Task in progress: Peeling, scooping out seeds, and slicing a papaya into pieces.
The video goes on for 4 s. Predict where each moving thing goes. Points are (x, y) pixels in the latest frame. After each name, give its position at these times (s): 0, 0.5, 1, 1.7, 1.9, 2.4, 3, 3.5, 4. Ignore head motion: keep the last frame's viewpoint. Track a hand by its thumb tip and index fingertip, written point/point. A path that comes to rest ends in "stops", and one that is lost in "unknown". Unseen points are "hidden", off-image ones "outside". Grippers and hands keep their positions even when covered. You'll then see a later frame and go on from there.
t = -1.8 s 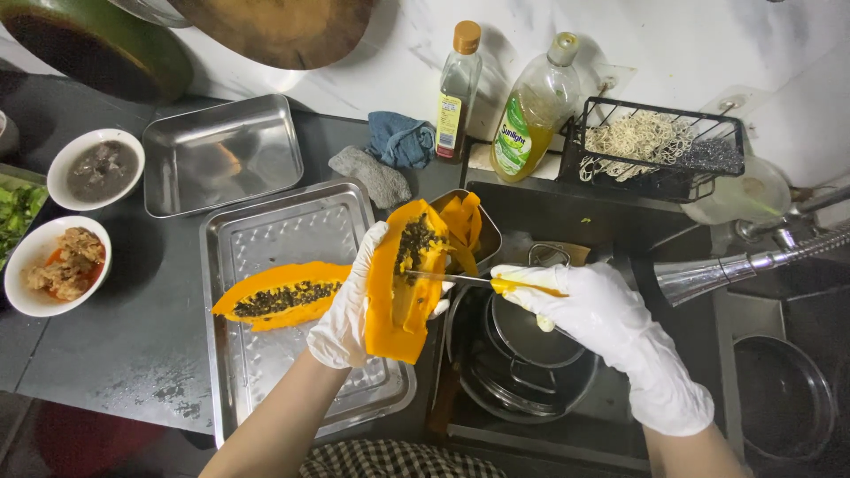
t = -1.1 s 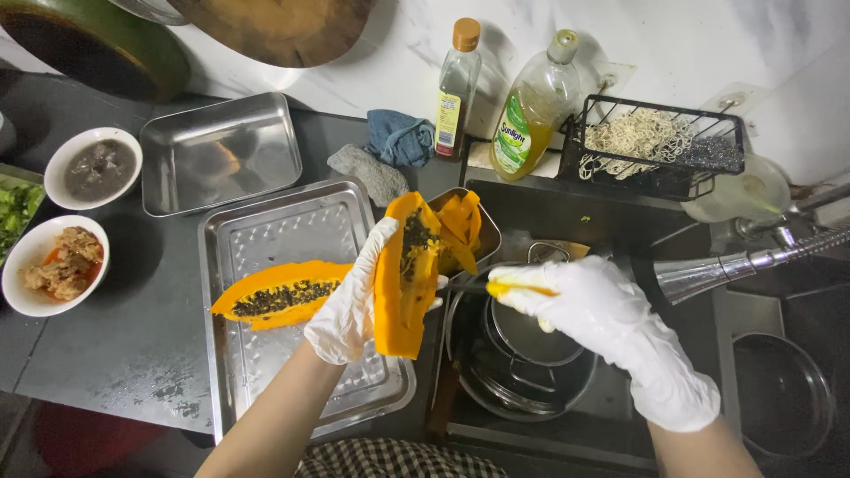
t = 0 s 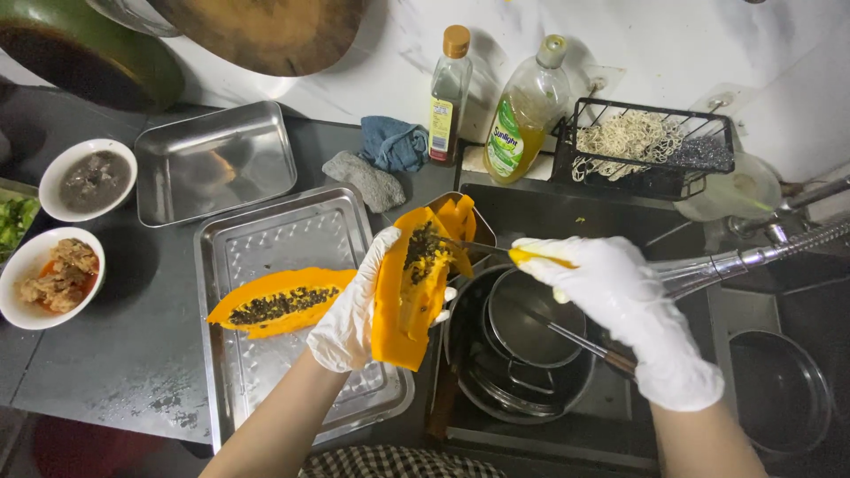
yellow-handled knife: (507, 252) (499, 266) (493, 272) (490, 270) (503, 257) (498, 275) (496, 276) (475, 235) (442, 258)
left hand: (397, 228)/(439, 243) (394, 229)/(432, 244) (393, 230)/(434, 241) (400, 237)/(434, 250) (400, 238)/(436, 246) (392, 235)/(433, 250) (392, 238)/(427, 249) (395, 239)/(431, 248) (396, 253)/(430, 263)
right hand: (523, 268)/(522, 246) (518, 280)/(510, 260) (506, 285)/(506, 266) (507, 288)/(496, 263) (519, 271)/(517, 251) (521, 285)/(511, 271) (512, 286)/(509, 271) (460, 273)/(458, 257) (445, 277)/(447, 256)

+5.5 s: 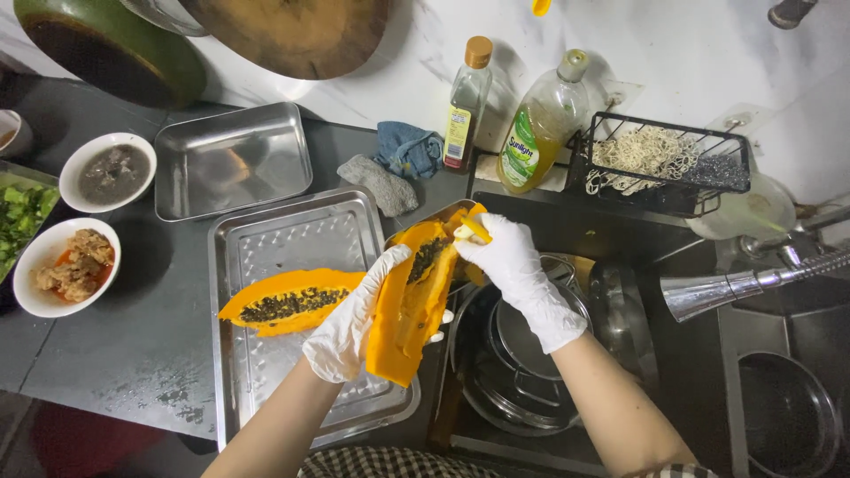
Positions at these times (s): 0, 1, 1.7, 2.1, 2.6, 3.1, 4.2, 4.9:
peeled papaya half with a flat-cut end: (408, 304) (397, 281) (396, 285) (380, 296) (381, 304) (381, 299) (396, 282) (398, 281)
yellow-handled knife: (469, 226) (477, 259) (484, 227) (490, 283) (532, 318) (490, 234) (476, 260) (477, 248)
small steel container of papaya peels: (452, 231) (452, 231) (452, 231) (452, 231) (452, 231) (431, 215) (445, 214) (445, 214)
left hand: (402, 252)/(434, 260) (382, 228)/(421, 233) (377, 232)/(416, 242) (359, 245)/(401, 250) (362, 255)/(403, 255) (360, 249)/(406, 256) (376, 225)/(419, 234) (376, 226)/(417, 235)
right hand: (459, 244)/(471, 229) (439, 289)/(450, 263) (489, 252)/(489, 231) (500, 287)/(482, 298) (532, 328)/(520, 318) (481, 249)/(486, 237) (487, 264)/(475, 261) (492, 246)/(483, 249)

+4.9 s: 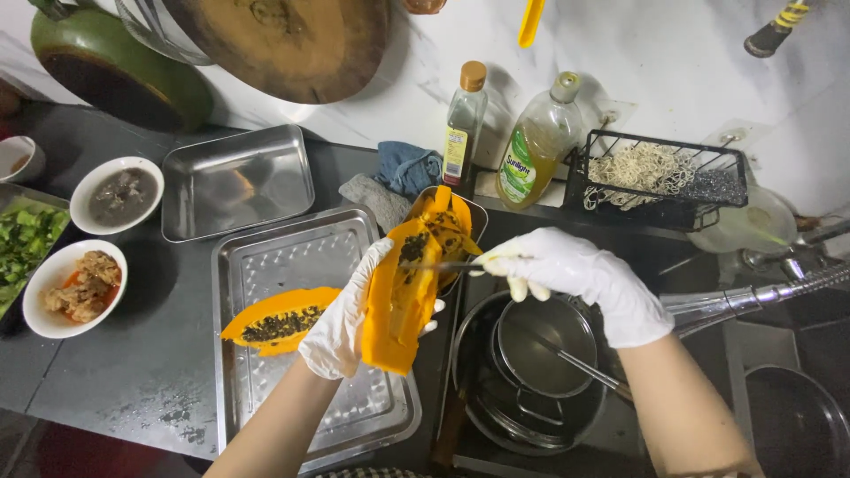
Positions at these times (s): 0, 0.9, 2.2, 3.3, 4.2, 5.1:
yellow-handled knife: (478, 264) (476, 264) (475, 260) (490, 253) (499, 237) (482, 254)
left hand: (379, 244)/(419, 252) (382, 245)/(417, 249) (387, 251)/(427, 261) (396, 255)/(435, 266) (395, 256)/(433, 267) (382, 251)/(429, 262)
right hand: (493, 263)/(484, 266) (489, 263)/(483, 267) (486, 258)/(480, 264) (502, 253)/(495, 258) (505, 243)/(502, 248) (495, 253)/(485, 261)

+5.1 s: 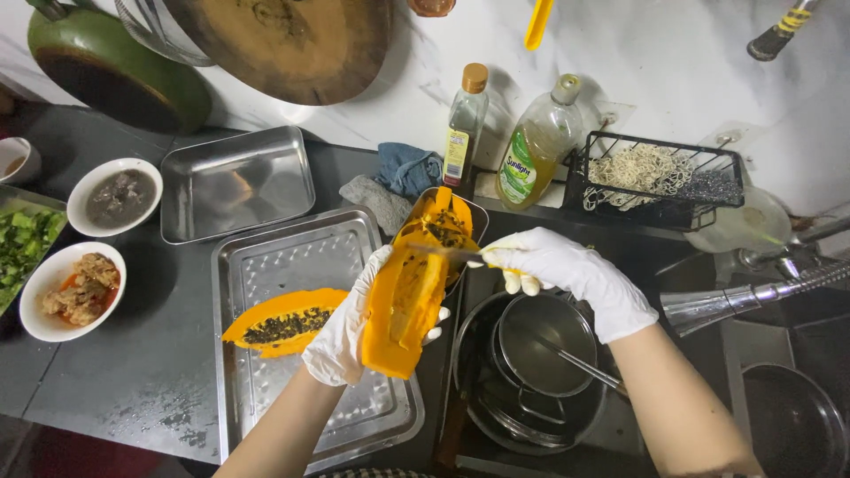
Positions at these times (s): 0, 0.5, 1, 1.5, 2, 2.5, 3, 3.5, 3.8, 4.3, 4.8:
peeled papaya half with a flat-cut end: (402, 304) (401, 306) (391, 309) (391, 308) (386, 310) (395, 322) (398, 324) stops
yellow-handled knife: (479, 255) (489, 256) (492, 253) (493, 317) (477, 298) (477, 310) (494, 288) (491, 281) (505, 255) (488, 270) (491, 265)
left hand: (381, 251)/(427, 263) (382, 256)/(425, 265) (370, 259)/(412, 263) (368, 255)/(413, 262) (363, 257)/(409, 264) (387, 267)/(429, 285) (394, 269)/(429, 280) (397, 264)/(433, 273) (397, 263)/(434, 280) (391, 263)/(429, 276) (389, 265)/(428, 275)
right hand: (493, 254)/(482, 262) (499, 251)/(490, 261) (502, 248)/(486, 264) (508, 325)/(494, 320) (486, 323)/(485, 286) (488, 320)/(474, 304) (502, 291)/(495, 285) (499, 284)/(494, 276) (517, 260)/(509, 254) (503, 274)/(494, 271) (504, 272)/(495, 268)

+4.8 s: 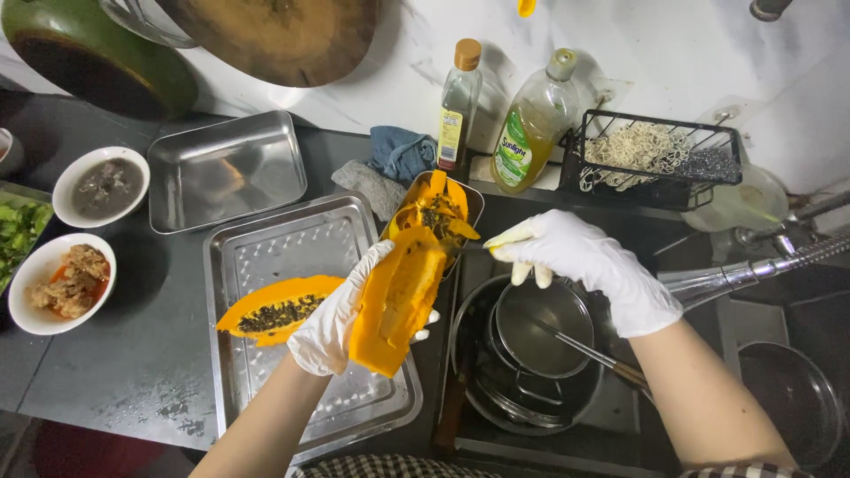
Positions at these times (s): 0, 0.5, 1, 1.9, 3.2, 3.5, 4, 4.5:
peeled papaya half with a flat-cut end: (397, 301) (396, 300) (397, 300) (373, 297) (249, 407) (219, 435) (182, 401) (107, 375)
yellow-handled knife: (486, 246) (490, 241) (486, 250) (469, 296) (473, 329) (461, 317) (413, 337) (339, 313)
left hand: (383, 247)/(423, 257) (381, 247)/(426, 259) (386, 247)/(423, 254) (343, 248)/(408, 244) (200, 379)/(269, 344) (161, 410)/(237, 369) (125, 370)/(203, 332) (53, 346)/(133, 320)
right hand: (500, 253)/(491, 249) (505, 248)/(496, 245) (503, 255)/(493, 253) (483, 296)/(472, 302) (475, 359)/(464, 341) (460, 340)/(468, 293) (408, 359)/(398, 341) (332, 333)/(323, 326)

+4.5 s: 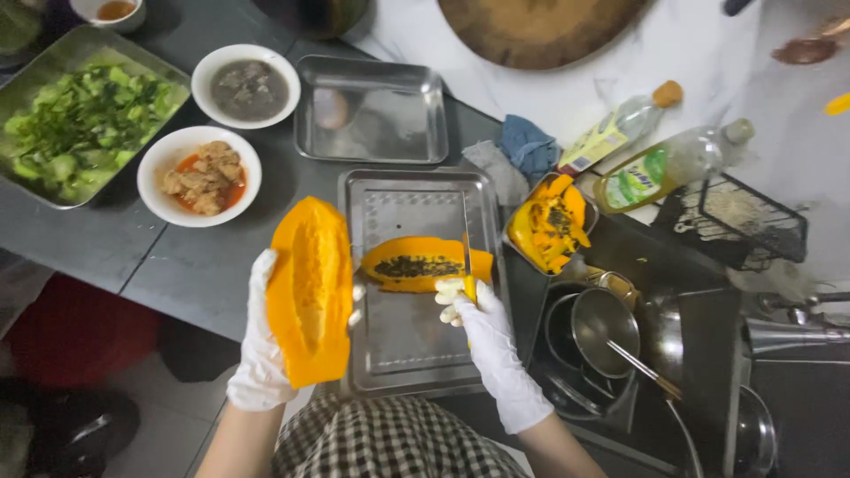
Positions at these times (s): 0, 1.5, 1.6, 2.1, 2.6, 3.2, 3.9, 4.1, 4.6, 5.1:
peeled papaya half with a flat-cut end: (309, 292) (311, 320) (288, 338) (197, 359) (150, 371) (196, 343) (216, 340) (228, 337) (241, 344) (232, 346)
yellow-handled knife: (469, 276) (472, 236) (432, 187) (412, 140) (432, 205) (361, 262) (364, 267) (365, 290) (338, 322) (321, 301)
deep rectangular steel pan: (371, 110) (371, 110) (371, 110) (370, 103) (349, 194) (296, 289) (278, 307) (250, 315) stops
left hand: (270, 253)/(331, 243) (259, 280)/(330, 261) (235, 299)/(303, 272) (122, 340)/(205, 297) (72, 341)/(172, 298) (143, 305)/(223, 280) (171, 304)/(241, 286) (193, 302)/(258, 285) (210, 305)/(274, 298) (200, 305)/(263, 295)
right hand: (460, 294)/(448, 285) (449, 238)/(436, 242) (402, 190)/(400, 203) (386, 146)/(381, 152) (415, 224)/(413, 227) (356, 287)/(364, 293) (350, 283)/(369, 279) (352, 308)/(362, 287) (342, 337)/(343, 300) (329, 315)/(332, 295)

